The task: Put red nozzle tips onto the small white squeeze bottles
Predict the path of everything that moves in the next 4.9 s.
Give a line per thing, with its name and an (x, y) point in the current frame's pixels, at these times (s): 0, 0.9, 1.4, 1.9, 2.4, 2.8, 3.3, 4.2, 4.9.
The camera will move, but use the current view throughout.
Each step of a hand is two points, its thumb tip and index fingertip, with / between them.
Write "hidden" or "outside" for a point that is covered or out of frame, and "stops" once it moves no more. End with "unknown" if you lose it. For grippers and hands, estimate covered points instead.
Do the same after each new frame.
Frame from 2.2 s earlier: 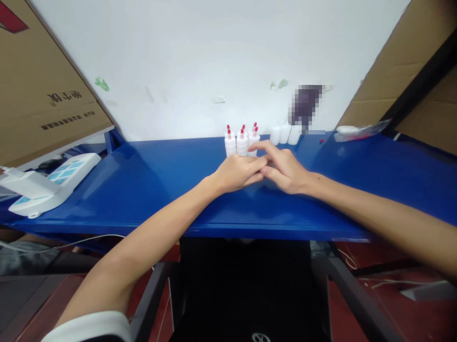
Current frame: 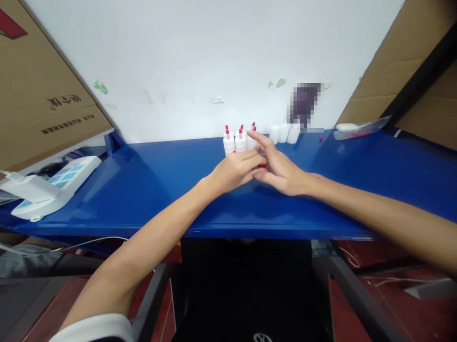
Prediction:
white nozzle cap: hidden hidden hidden hidden hidden (273, 169) (253, 182) (254, 178) (265, 165)
red nozzle tip: hidden hidden hidden (259, 170) (249, 152) (240, 136) hidden hidden hidden
left hand: (264, 170)/(267, 168) (265, 170)/(267, 168) (260, 170)/(266, 169) (265, 170)/(266, 174) (267, 171)/(267, 174) (243, 137)/(245, 137) (231, 136)/(234, 140) (238, 141)/(242, 143) (262, 152)/(260, 154)
right hand: (253, 176)/(245, 134) (263, 169)/(244, 143) (262, 168)/(244, 146) (266, 166)/(255, 155) (266, 167)/(262, 158) (261, 152)/(257, 139) (253, 184)/(242, 177) (251, 185)/(255, 179) (251, 170)/(263, 173)

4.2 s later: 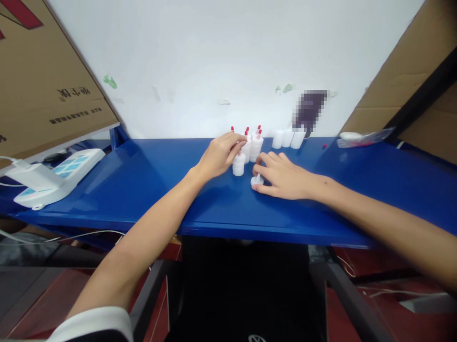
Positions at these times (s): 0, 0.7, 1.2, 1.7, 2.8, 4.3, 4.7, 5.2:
white nozzle cap: (257, 181) (269, 167) (263, 155) (268, 147) hidden hidden hidden hidden
small white squeeze bottle: (298, 138) (298, 138) (298, 138) (298, 138) (298, 138) (297, 138) (301, 143) (299, 149)
left hand: (243, 143)/(247, 145) (267, 155)/(265, 157) (263, 152)/(268, 148) (263, 151)/(268, 142) (266, 163)/(272, 158) (242, 146)/(240, 148) (235, 142)/(231, 145) (240, 138)/(238, 145)
right hand: (253, 187)/(258, 181) (255, 172)/(266, 176) (261, 164)/(258, 150) (262, 158)/(261, 141) (265, 162)/(259, 157) (297, 141)/(300, 128) (300, 135)/(304, 134) (298, 139)/(299, 139)

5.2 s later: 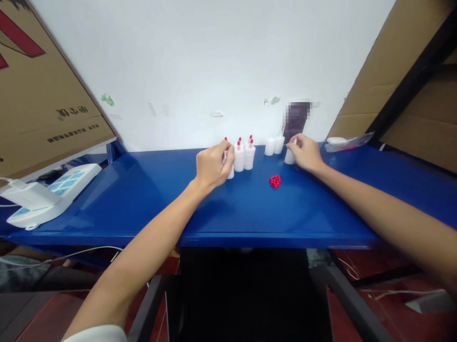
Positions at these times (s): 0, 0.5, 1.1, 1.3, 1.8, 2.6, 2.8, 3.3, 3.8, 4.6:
left hand: (233, 149)/(232, 155) (254, 181)/(253, 183) (266, 190)/(257, 194) (271, 194)/(274, 185) (273, 196)/(277, 184) (274, 180)/(280, 174) (269, 178)/(263, 185) (277, 189)/(284, 184) (276, 191)/(279, 189) (277, 190)/(280, 189)
right hand: (289, 145)/(290, 146) (287, 146)/(284, 148) (280, 148)/(276, 154) stops

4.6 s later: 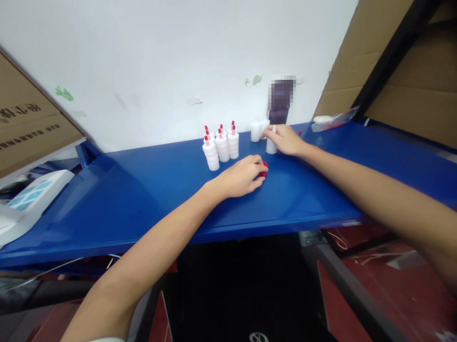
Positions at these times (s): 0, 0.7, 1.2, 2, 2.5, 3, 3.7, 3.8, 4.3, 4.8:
left hand: (264, 178)/(267, 177) (265, 179)/(267, 179) (265, 177)/(266, 180) (262, 180)/(267, 181) (266, 181)/(262, 175) (276, 182)/(258, 177) (265, 178)/(247, 186) (261, 173)/(243, 184) (268, 179)/(250, 189) (270, 189)/(250, 193)

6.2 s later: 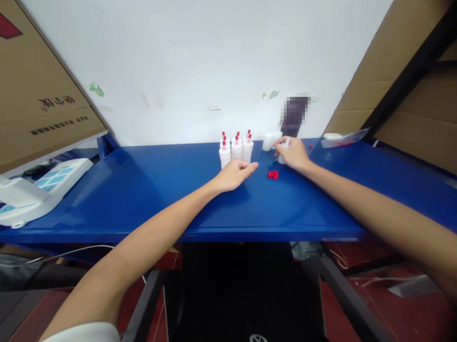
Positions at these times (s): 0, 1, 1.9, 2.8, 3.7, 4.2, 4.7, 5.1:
small white squeeze bottle: (282, 156) (266, 163) (265, 162) hidden hidden hidden (275, 157) (269, 161)
red nozzle tip: hidden (245, 160) (251, 155) hidden hidden hidden (272, 150) hidden
left hand: (261, 163)/(242, 177) (252, 143)/(240, 165) (251, 146)/(241, 169) (266, 168)/(248, 179) (260, 176)/(251, 179) (270, 177)/(253, 184) (274, 181)/(260, 185) (266, 170)/(260, 175)
right hand: (275, 147)/(274, 146) (261, 164)/(259, 164) (253, 160)/(248, 156) (260, 147)/(259, 163) (254, 175)/(266, 177) (263, 162)/(264, 166) (272, 139)/(260, 148) (270, 140)/(254, 155)

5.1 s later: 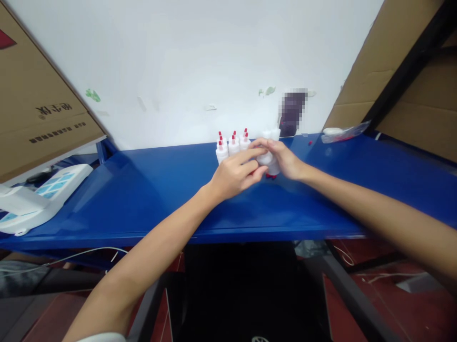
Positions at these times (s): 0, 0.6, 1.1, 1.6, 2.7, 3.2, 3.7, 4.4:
small white squeeze bottle: (266, 160) (273, 152) (274, 152) (264, 171) (265, 165) (277, 152) (266, 159) hidden
left hand: (263, 169)/(257, 175) (256, 173)/(243, 181) (259, 165)/(247, 171) (264, 177)/(251, 175) (267, 175)/(258, 178) (255, 167)/(246, 175) (256, 164)/(247, 170) (263, 174)/(249, 174)
right hand: (266, 139)/(250, 154) (265, 145)/(268, 156) (266, 152)/(267, 160) (252, 178)/(257, 180) (261, 141)/(251, 164) (267, 132)/(271, 158) (255, 150)/(258, 156) (248, 172)/(243, 168)

